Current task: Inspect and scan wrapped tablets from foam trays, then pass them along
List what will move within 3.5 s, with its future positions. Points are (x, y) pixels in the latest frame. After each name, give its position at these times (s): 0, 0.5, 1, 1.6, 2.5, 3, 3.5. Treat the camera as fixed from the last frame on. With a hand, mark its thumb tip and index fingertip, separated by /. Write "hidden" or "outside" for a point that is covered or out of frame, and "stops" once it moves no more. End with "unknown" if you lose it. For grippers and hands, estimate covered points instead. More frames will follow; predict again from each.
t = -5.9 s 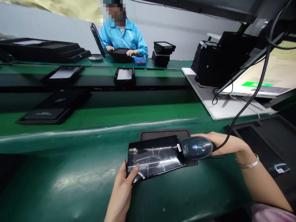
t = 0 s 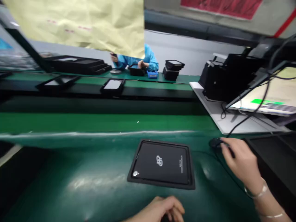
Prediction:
black film-wrapped tablet: (162, 163) (164, 168) (159, 155) (155, 162) (158, 155) (157, 162) (156, 161)
black foam tray: (162, 165) (165, 170) (167, 165) stops
left hand: outside/(181, 218) (152, 191)/(142, 158) (133, 176)/(131, 164) (140, 153)/(139, 152) unknown
right hand: (224, 147)/(221, 141) (161, 158)/(164, 150) (167, 161)/(168, 169) (150, 152)/(148, 149) (142, 149)/(140, 143) (145, 149)/(143, 146) (146, 150)/(143, 149)

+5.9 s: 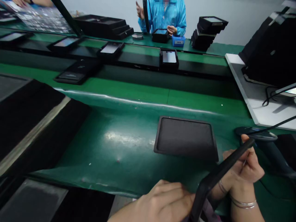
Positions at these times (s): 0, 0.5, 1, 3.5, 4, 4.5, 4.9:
black film-wrapped tablet: (222, 182) (197, 198) (168, 185) hidden (194, 155) (180, 143) (179, 144)
corded barcode scanner: (264, 141) (264, 141) (264, 141) (264, 141) (264, 141) (261, 136) (249, 151)
right hand: (250, 152)/(241, 139) (280, 189)/(270, 159) (251, 215)/(236, 163) unknown

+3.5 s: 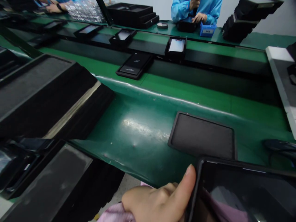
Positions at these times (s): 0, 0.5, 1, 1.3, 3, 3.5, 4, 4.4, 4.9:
black film-wrapped tablet: hidden (203, 156) (190, 141) (190, 141) outside hidden hidden hidden hidden
black film-wrapped tablet: (135, 64) (135, 64) (135, 64) (135, 64) (135, 64) (135, 64) (135, 64) (135, 64) (179, 75)
black foam tray: (203, 138) (203, 138) (203, 138) (203, 138) (203, 138) (79, 76) outside outside hidden
black foam tray: (135, 65) (135, 65) (135, 65) (135, 65) (135, 65) (135, 65) (135, 65) (135, 65) (179, 77)
corded barcode scanner: (283, 148) (283, 148) outside (291, 170) outside stops

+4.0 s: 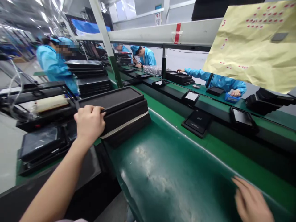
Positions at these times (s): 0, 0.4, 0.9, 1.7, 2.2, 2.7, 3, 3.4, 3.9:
black film-wrapped tablet: (198, 121) (198, 121) (210, 126) (245, 219) outside outside (269, 218) (231, 207) (226, 202)
black foam tray: (111, 100) (112, 100) (116, 102) (165, 107) stops
black foam tray: (198, 123) (198, 123) (209, 128) outside outside outside outside stops
left hand: (106, 109)/(101, 109) (106, 111)/(100, 111) (124, 118)/(112, 111) (194, 205)/(194, 199) outside/(204, 184) outside/(203, 184) (202, 168)/(203, 172) (204, 176)/(198, 171) (203, 174)/(202, 172)
right hand: (230, 192)/(230, 175) (197, 137)/(198, 132) (205, 139)/(205, 139) (245, 210)/(240, 197) (230, 208)/(236, 200) (236, 210)/(243, 206) outside outside (209, 177)/(207, 173)

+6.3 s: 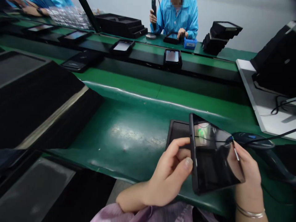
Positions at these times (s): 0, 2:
black film-wrapped tablet: (215, 154) (170, 171)
left hand: (190, 160)/(193, 141) (135, 148)/(134, 155)

